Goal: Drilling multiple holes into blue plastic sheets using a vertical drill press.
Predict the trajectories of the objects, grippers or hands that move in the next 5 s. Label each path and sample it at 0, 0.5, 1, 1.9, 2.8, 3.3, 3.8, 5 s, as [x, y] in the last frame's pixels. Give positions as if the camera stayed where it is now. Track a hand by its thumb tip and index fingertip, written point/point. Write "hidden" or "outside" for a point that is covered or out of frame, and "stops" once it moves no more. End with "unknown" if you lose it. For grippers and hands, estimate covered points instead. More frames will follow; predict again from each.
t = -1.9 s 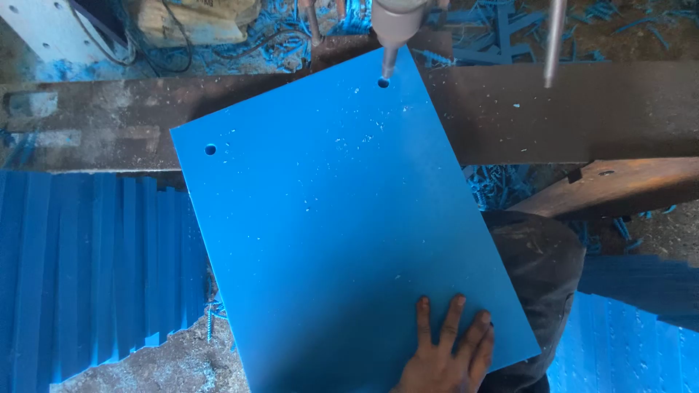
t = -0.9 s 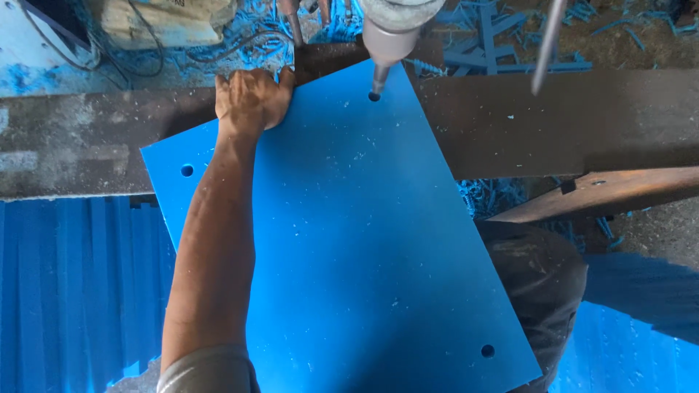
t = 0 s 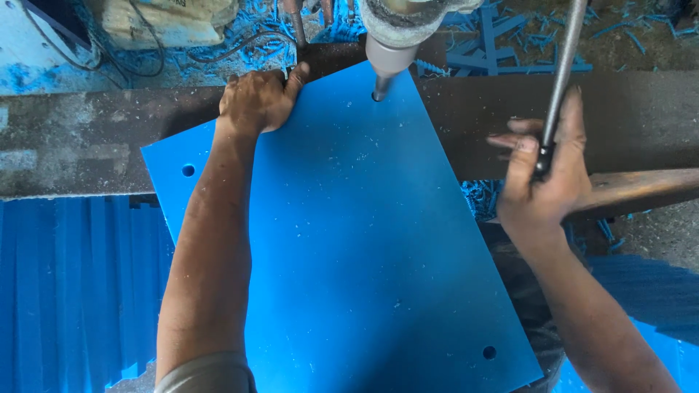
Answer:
metal drill press feed handle: [561, 87] [512, 26] [537, 22] [622, 8] [616, 1] outside outside [592, 4]
right hand: [528, 135]/[569, 97] [510, 52]/[525, 24] unknown

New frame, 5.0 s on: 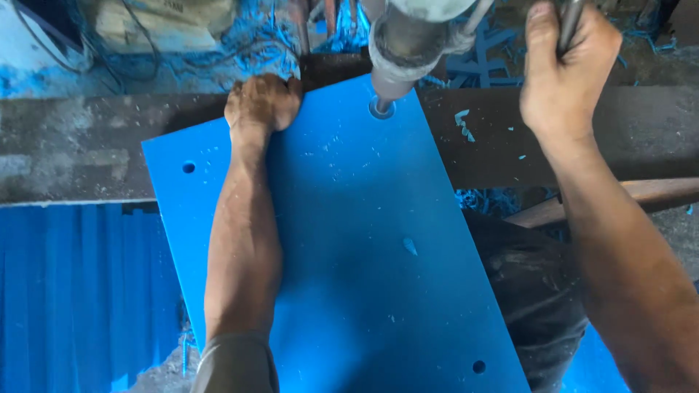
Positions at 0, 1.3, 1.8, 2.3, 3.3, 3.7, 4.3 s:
metal drill press feed handle: [569, 24] [551, 11] [558, 8] outside [530, 1] outside outside
left hand: [292, 80]/[276, 94] [294, 88]/[276, 102] [297, 88]/[281, 104] [300, 88]/[282, 103] [289, 90]/[270, 104] stops
right hand: [538, 11]/[535, 53] [526, 2]/[523, 47] [531, 7]/[525, 36] [531, 14]/[531, 36] outside/[506, 9] outside outside

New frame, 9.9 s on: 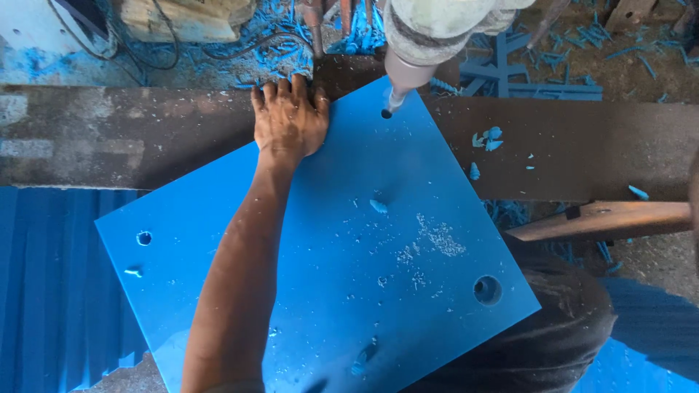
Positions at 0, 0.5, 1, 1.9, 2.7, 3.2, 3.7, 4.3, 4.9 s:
metal drill press feed handle: hidden hidden outside [648, 36] [649, 37] [652, 37] [645, 35] [667, 28] [656, 10]
left hand: [322, 92]/[297, 83] [324, 92]/[295, 82] [334, 95]/[296, 75] [329, 84]/[306, 90] [330, 85]/[308, 89] [331, 83]/[309, 89] [332, 83]/[310, 89] [336, 83]/[313, 84] [333, 83]/[308, 83]

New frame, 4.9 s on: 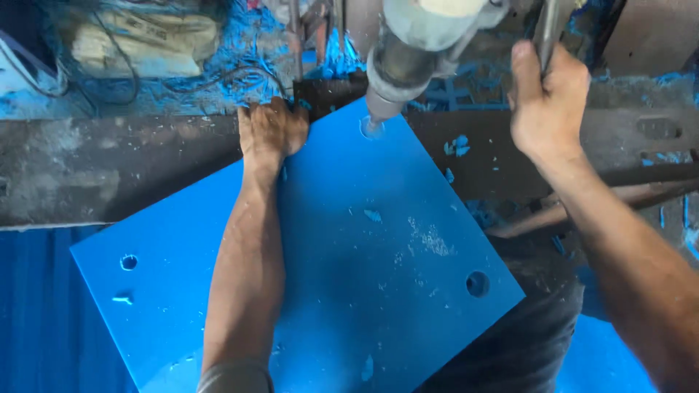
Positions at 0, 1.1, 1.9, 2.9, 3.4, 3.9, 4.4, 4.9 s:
metal drill press feed handle: [548, 39] [536, 57] [545, 39] [531, 43] [536, 41] [528, 41] [516, 34] [508, 33]
left hand: [301, 104]/[276, 105] [299, 107]/[290, 106] [302, 110]/[280, 108] [298, 112]/[280, 113] [300, 110]/[283, 111] [301, 110]/[283, 112] [296, 114]/[282, 113] [292, 116]/[284, 118]
right hand: [525, 43]/[523, 79] [524, 46]/[520, 69] [521, 44]/[516, 70] [509, 34]/[499, 65] [511, 25]/[499, 70] [511, 23]/[497, 59] [504, 20]/[494, 54] [496, 20]/[489, 41]

